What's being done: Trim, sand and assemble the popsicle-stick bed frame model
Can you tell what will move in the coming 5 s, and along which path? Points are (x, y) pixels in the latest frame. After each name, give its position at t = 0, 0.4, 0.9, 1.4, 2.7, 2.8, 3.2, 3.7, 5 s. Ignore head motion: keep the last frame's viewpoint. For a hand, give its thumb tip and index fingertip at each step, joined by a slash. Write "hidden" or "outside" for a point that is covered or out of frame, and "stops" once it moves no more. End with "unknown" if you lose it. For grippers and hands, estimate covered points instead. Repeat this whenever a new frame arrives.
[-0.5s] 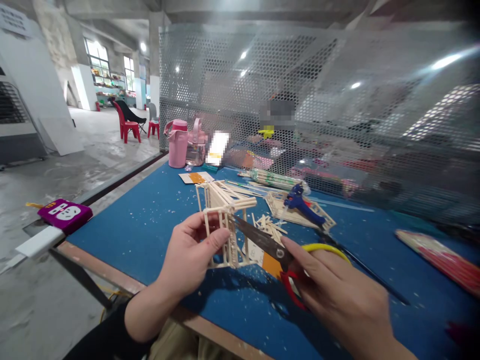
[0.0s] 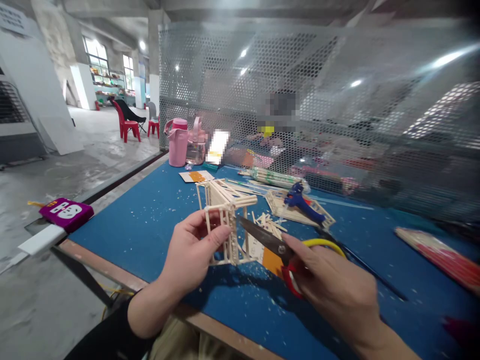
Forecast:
wooden stick bed frame model: (227, 221) (231, 225) (231, 223) (238, 229) (238, 240) (233, 237) (232, 232) (231, 229) (235, 244)
scissors with red and yellow handles: (286, 252) (277, 245) (274, 239) (280, 231) (310, 245) (296, 247) (286, 258) (312, 265) (296, 260)
left hand: (232, 225)/(230, 215) (235, 227)/(223, 208) (237, 226)/(231, 213) (265, 278)/(262, 271) (251, 253)/(239, 244) (252, 251)/(241, 243) (250, 249)/(243, 237) (240, 235)/(222, 224) (237, 242)/(221, 225)
right hand: (298, 255)/(286, 231) (289, 250)/(279, 219) (284, 239)/(274, 218) (263, 229)/(254, 222) (289, 244)/(288, 221) (296, 258)/(286, 227) (290, 259)/(285, 234) (307, 268)/(304, 241) (310, 254)/(287, 246)

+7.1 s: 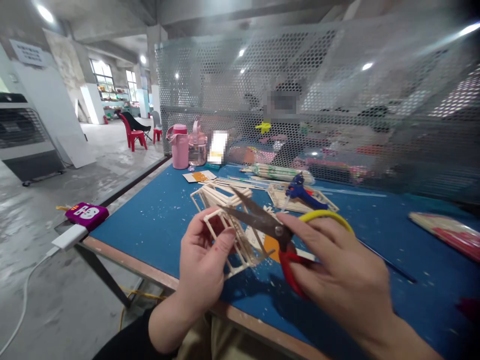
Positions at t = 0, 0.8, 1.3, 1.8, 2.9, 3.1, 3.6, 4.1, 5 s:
scissors with red and yellow handles: (283, 234) (287, 242) (290, 241) (287, 249) (295, 254) (307, 227) (303, 250) (308, 238) (315, 264)
left hand: (232, 225)/(224, 213) (233, 225)/(224, 213) (235, 225)/(227, 214) (237, 227)/(228, 213) (241, 230)/(234, 217) (242, 229)/(235, 218) (243, 230)/(238, 215) stops
right hand: (296, 239)/(278, 212) (297, 239)/(294, 219) (302, 237)/(296, 220) (297, 251)/(279, 226) (278, 254)/(272, 236) (311, 239)/(301, 210) (316, 252)/(296, 223) (325, 235)/(303, 217) (284, 269)/(268, 246)

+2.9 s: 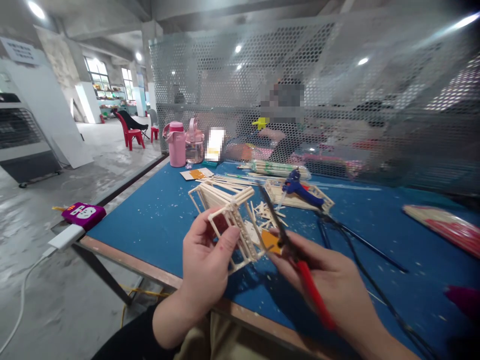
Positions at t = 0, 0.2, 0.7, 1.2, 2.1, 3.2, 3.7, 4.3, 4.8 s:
wooden stick bed frame model: (227, 220) (227, 219) (228, 222) (228, 223) (229, 220) (247, 217) (234, 199) (231, 195) (234, 198)
scissors with red and yellow handles: (289, 247) (301, 221) (296, 243) (301, 231) (308, 257) (287, 197) (280, 201) (273, 207) (277, 211)
left hand: (235, 225)/(229, 213) (236, 224)/(230, 214) (237, 225)/(233, 210) (235, 224)/(231, 209) (236, 224)/(232, 211) (253, 193)/(248, 198) (241, 194)/(235, 195) (234, 186)/(235, 187) (234, 189)/(232, 180)
right hand: (272, 247)/(266, 230) (304, 232)/(295, 204) (309, 245)/(289, 217) (318, 227)/(296, 211) (278, 262)/(264, 240) (259, 201)/(272, 189) (275, 209)/(274, 186) (284, 213)/(272, 195) (288, 216)/(276, 200)

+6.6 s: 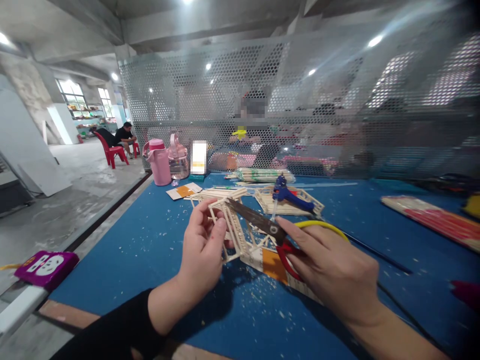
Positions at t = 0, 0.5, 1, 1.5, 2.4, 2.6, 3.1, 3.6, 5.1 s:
wooden stick bed frame model: (227, 227) (228, 226) (227, 225) (227, 224) (226, 225) (227, 225) (225, 227) (235, 236) (222, 227)
scissors with red and yellow handles: (277, 232) (277, 232) (275, 234) (270, 237) (263, 233) (263, 239) (288, 227) (261, 213) (266, 216)
left hand: (225, 217)/(218, 202) (225, 217)/(218, 202) (226, 217)/(218, 202) (227, 216)/(219, 203) (234, 208)/(222, 198) (234, 208)/(222, 198) (235, 211)/(223, 201) (240, 222)/(230, 210) (230, 220)/(224, 212)
right hand: (289, 238)/(276, 218) (289, 239)/(277, 219) (289, 243)/(274, 221) (283, 246)/(263, 222) (276, 243)/(258, 221) (266, 245)/(251, 226) (266, 238)/(266, 219) (237, 231)/(243, 208) (248, 224)/(256, 203)

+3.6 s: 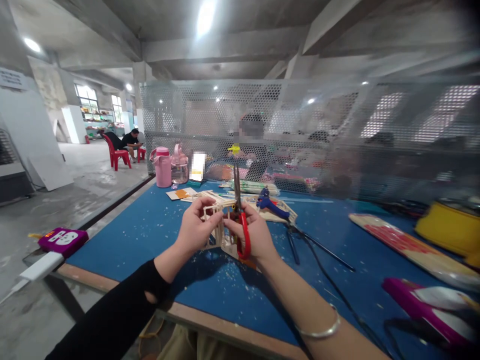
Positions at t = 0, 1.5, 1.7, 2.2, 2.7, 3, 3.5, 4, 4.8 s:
wooden stick bed frame model: (219, 225) (210, 217) (207, 214) (205, 212) (205, 213) (210, 221) (213, 229) (211, 227) (212, 207)
scissors with red and yellow handles: (239, 209) (244, 212) (240, 214) (231, 219) (236, 219) (250, 211) (241, 216) (245, 215) (264, 210)
left hand: (223, 214)/(217, 206) (216, 211)/(212, 207) (209, 205)/(203, 197) (208, 204)/(205, 196) (208, 204)/(204, 197) (215, 210)/(209, 206) (220, 219)/(219, 218) (217, 231)/(217, 221) (201, 205)/(209, 203)
right hand: (220, 220)/(228, 206) (229, 217)/(239, 204) (241, 222)/(236, 205) (238, 224)/(231, 208) (242, 225)/(232, 208) (235, 218)/(239, 207) (224, 225)/(230, 210) (229, 223)/(234, 211) (245, 213)/(254, 204)

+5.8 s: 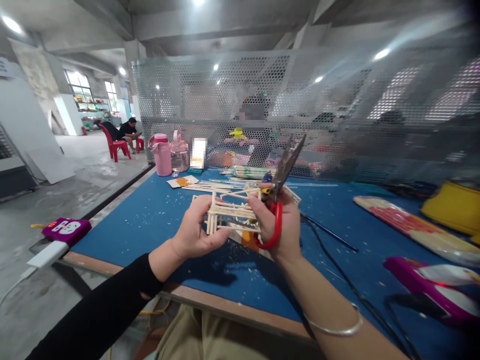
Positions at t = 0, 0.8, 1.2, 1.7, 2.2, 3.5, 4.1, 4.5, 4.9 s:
wooden stick bed frame model: (231, 213) (226, 202) (214, 203) (218, 211) (219, 212) (215, 206) (215, 204) (212, 197) (206, 209)
scissors with red and yellow handles: (275, 192) (278, 193) (271, 218) (280, 238) (278, 237) (266, 231) (262, 230) (276, 215) (310, 266)
left hand: (230, 228)/(227, 205) (208, 205)/(220, 199) (205, 201)/(214, 196) (207, 204)/(217, 205) (207, 204)/(216, 206) (203, 204)/(213, 202) (202, 206)/(213, 201) (207, 198)/(214, 198) (219, 233)/(211, 218)
right hand: (248, 196)/(259, 187) (254, 192)/(264, 184) (266, 225)/(264, 207) (286, 241)/(279, 225) (286, 238)/(277, 226) (274, 235)/(259, 211) (266, 234)/(251, 215) (264, 217)/(265, 210) (309, 268)/(307, 259)

